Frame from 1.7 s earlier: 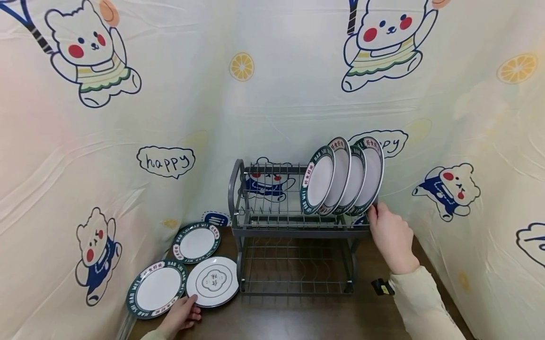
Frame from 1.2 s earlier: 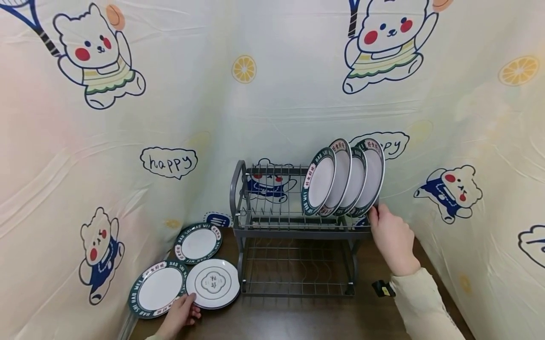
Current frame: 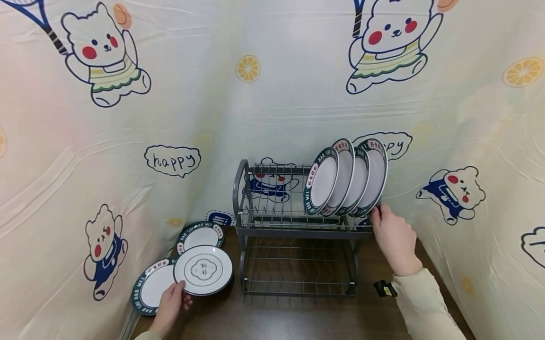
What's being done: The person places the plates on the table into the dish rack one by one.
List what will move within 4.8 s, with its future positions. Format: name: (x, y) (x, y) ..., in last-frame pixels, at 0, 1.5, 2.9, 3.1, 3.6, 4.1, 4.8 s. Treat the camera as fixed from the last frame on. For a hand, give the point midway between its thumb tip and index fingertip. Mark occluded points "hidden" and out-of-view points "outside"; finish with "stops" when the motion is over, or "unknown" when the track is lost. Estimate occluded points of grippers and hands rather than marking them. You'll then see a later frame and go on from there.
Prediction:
white plate with thin blue rim and center emblem: (203, 270) (195, 250) (183, 237) (182, 236) (179, 233) (181, 228) (198, 226)
left hand: (177, 286) (162, 271) (149, 260) (147, 260) (142, 258) (141, 253) (155, 242)

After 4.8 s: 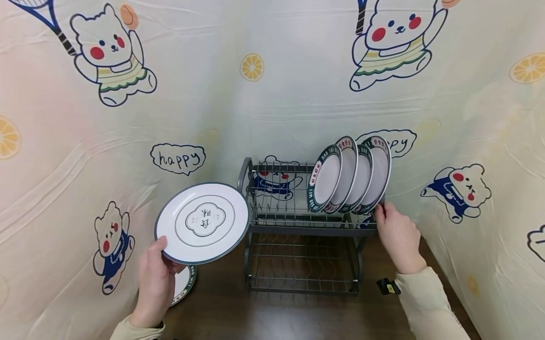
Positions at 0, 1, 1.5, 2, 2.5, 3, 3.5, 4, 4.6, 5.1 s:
white plate with thin blue rim and center emblem: (203, 223) (229, 222) (235, 222) (246, 220) (255, 221) (263, 222) (275, 225) (283, 228) (292, 231) (293, 232)
left hand: (161, 238) (187, 232) (195, 232) (206, 230) (216, 230) (225, 231) (234, 231) (241, 232) (250, 233) (251, 234)
right hand: (375, 213) (375, 218) (377, 221) (370, 219) (344, 226) (326, 229) (320, 228) (321, 229) stops

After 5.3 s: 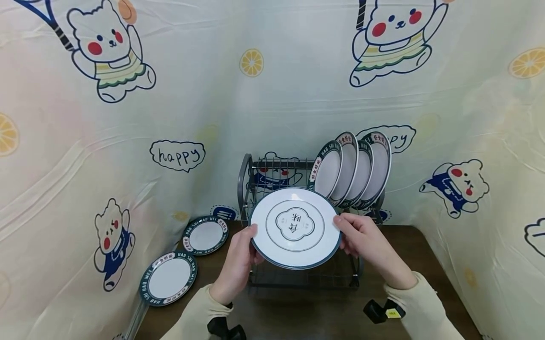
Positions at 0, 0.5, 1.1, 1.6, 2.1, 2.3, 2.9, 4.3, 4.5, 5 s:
white plate with thin blue rim and center emblem: (295, 228) (301, 225) (313, 205) (325, 168) (330, 147) (326, 148) (311, 159) (309, 173) stops
left hand: (254, 231) (255, 231) (230, 204) (232, 195) (234, 199) stops
right hand: (326, 227) (332, 224) (345, 201) (354, 161) (355, 136) (345, 134) (322, 136) (312, 151) (313, 149) (315, 147)

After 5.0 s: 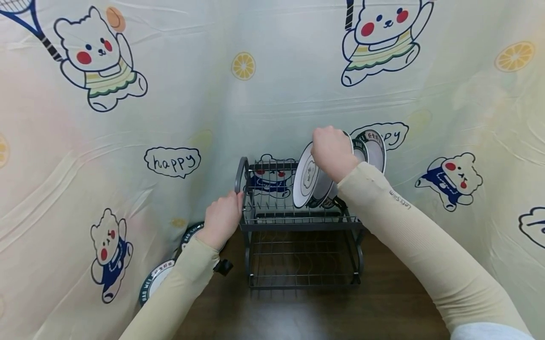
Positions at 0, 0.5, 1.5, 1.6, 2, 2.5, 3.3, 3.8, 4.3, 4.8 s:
left hand: (232, 203) (231, 202) (231, 203) (231, 203) (231, 203) (231, 203) (231, 203) (231, 203) (230, 204) (209, 221)
right hand: (309, 147) (312, 146) (331, 154) (336, 156) (354, 167) (373, 183) (373, 206) (370, 210) stops

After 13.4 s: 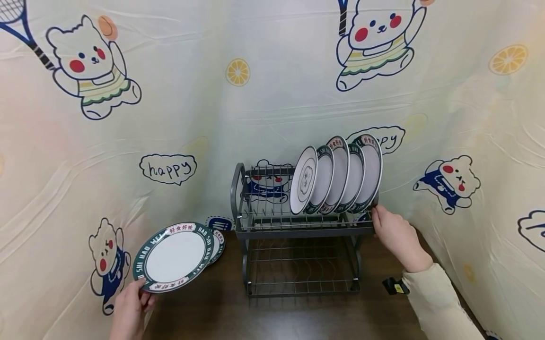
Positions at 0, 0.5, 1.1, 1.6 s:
left hand: (138, 282) (132, 278) (130, 270) (134, 267)

